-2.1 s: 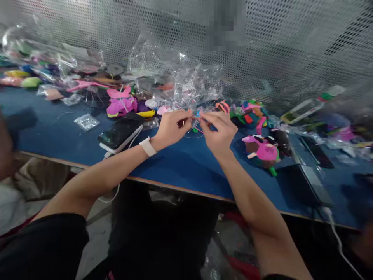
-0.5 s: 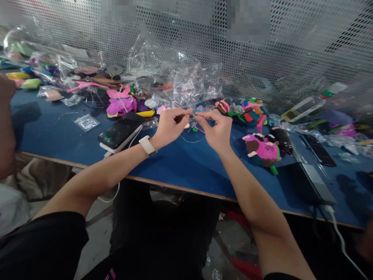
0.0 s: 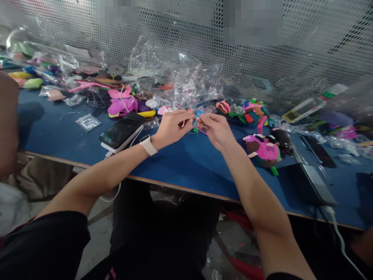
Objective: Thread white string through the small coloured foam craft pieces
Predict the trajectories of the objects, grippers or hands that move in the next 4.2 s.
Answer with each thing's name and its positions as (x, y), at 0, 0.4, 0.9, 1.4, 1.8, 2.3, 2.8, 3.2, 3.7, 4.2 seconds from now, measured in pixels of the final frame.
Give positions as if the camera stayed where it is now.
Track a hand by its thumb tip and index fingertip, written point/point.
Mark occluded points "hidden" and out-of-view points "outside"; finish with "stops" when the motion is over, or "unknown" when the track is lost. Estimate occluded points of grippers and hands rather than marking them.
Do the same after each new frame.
right hand: (200, 114)/(197, 123) (200, 116)/(198, 113) (196, 114)/(198, 111) (197, 119)/(196, 117) (198, 115)/(197, 115) (199, 118)/(195, 117) (202, 112)/(197, 121) (200, 114)/(202, 116) (199, 116)/(200, 118) (199, 118)/(197, 115)

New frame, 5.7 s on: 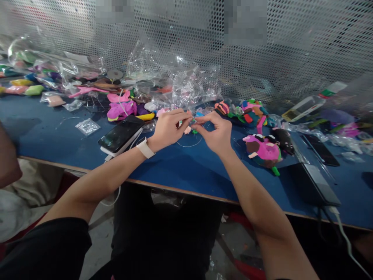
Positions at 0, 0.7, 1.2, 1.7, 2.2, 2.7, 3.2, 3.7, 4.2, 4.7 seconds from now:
right hand: (191, 123)/(194, 121) (197, 119)/(197, 115) (197, 118)/(194, 115) (193, 118)/(195, 119) (189, 125)/(194, 122) (196, 119)/(197, 126) (198, 119)/(194, 116) (193, 120)/(194, 122) (192, 124)/(193, 124) (197, 115)/(195, 123)

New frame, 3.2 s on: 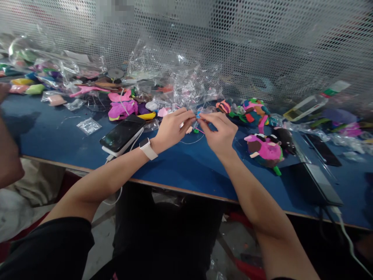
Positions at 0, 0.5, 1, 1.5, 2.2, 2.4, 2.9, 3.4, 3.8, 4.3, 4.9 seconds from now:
thin white string: (191, 142) (189, 145) (189, 148) (192, 141) (195, 149) (194, 149) (193, 154) (195, 160) (192, 148) (192, 151) (192, 153)
right hand: (200, 118)/(196, 116) (195, 120)/(195, 121) (193, 124)/(195, 123) (199, 115)/(197, 123) (201, 120)/(200, 112) (200, 119)/(198, 112) (196, 119)/(194, 117) (195, 122)/(199, 126) (196, 118)/(201, 117) (199, 119)/(194, 115) (197, 125)/(195, 126)

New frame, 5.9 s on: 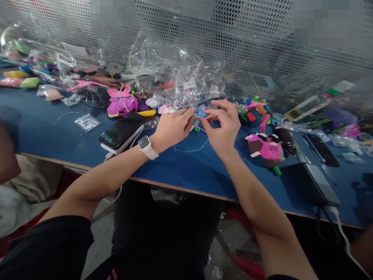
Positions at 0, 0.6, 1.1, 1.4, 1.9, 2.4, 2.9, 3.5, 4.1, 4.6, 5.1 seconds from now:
thin white string: (193, 151) (192, 153) (191, 154) (191, 155) (192, 154) (191, 155) (196, 159) (192, 153) stops
left hand: (192, 116)/(190, 118) (192, 119)/(191, 121) (190, 119)/(191, 120) (188, 120)/(189, 123) (189, 122)/(189, 123) (189, 122)/(189, 124) (194, 124)/(192, 128) (187, 122)/(187, 126) (186, 121)/(186, 124) (186, 124)/(187, 127) (185, 123)/(185, 127)
right hand: (201, 116)/(202, 113) (201, 117)/(197, 113) (198, 117)/(200, 107) (199, 121)/(198, 115) (192, 126)/(194, 116) (190, 127)/(194, 119) (201, 115)/(200, 126) (199, 118)/(196, 117) (195, 120)/(192, 117) (194, 127)/(195, 122) (193, 127)/(193, 123)

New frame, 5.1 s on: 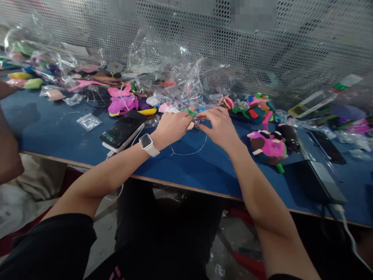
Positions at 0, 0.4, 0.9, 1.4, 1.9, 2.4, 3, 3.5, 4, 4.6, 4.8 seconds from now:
left hand: (186, 121)/(186, 125) (190, 121)/(190, 125) (191, 121)/(189, 124) (191, 120)/(190, 122) (190, 120)/(192, 120) (188, 120)/(192, 120) (188, 123)/(191, 124) (186, 122)/(190, 121) (187, 122)/(189, 122) (191, 123)/(194, 124) (188, 122)/(189, 120)
right hand: (194, 125)/(194, 121) (199, 114)/(201, 123) (196, 115)/(197, 123) (198, 114)/(198, 119) (200, 117)/(195, 114) (196, 119)/(196, 122) (196, 119)/(198, 125) (197, 125)/(194, 122) (196, 123)/(194, 125) (200, 116)/(202, 126) (194, 118)/(198, 116)

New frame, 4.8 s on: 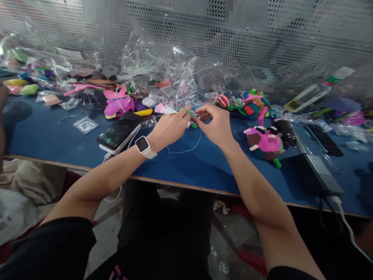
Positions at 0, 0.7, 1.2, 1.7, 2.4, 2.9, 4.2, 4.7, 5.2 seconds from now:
thin white string: (188, 151) (189, 152) (190, 156) (188, 155) (187, 154) (186, 155) (188, 153) (188, 154) (188, 159)
left hand: (183, 121)/(185, 119) (183, 118)/(186, 119) (183, 120)/(187, 121) (183, 122)/(185, 123) (182, 122)/(184, 124) (182, 122)/(183, 125) (182, 121)/(184, 122) (181, 121)/(185, 121) (185, 125)/(188, 127)
right hand: (188, 117)/(193, 115) (193, 115)/(188, 115) (192, 118)/(191, 122) (194, 124)/(192, 124) (191, 122)/(189, 122) (194, 123)/(190, 126) (191, 117)/(191, 119) (192, 119)/(190, 120) (192, 127)/(191, 129)

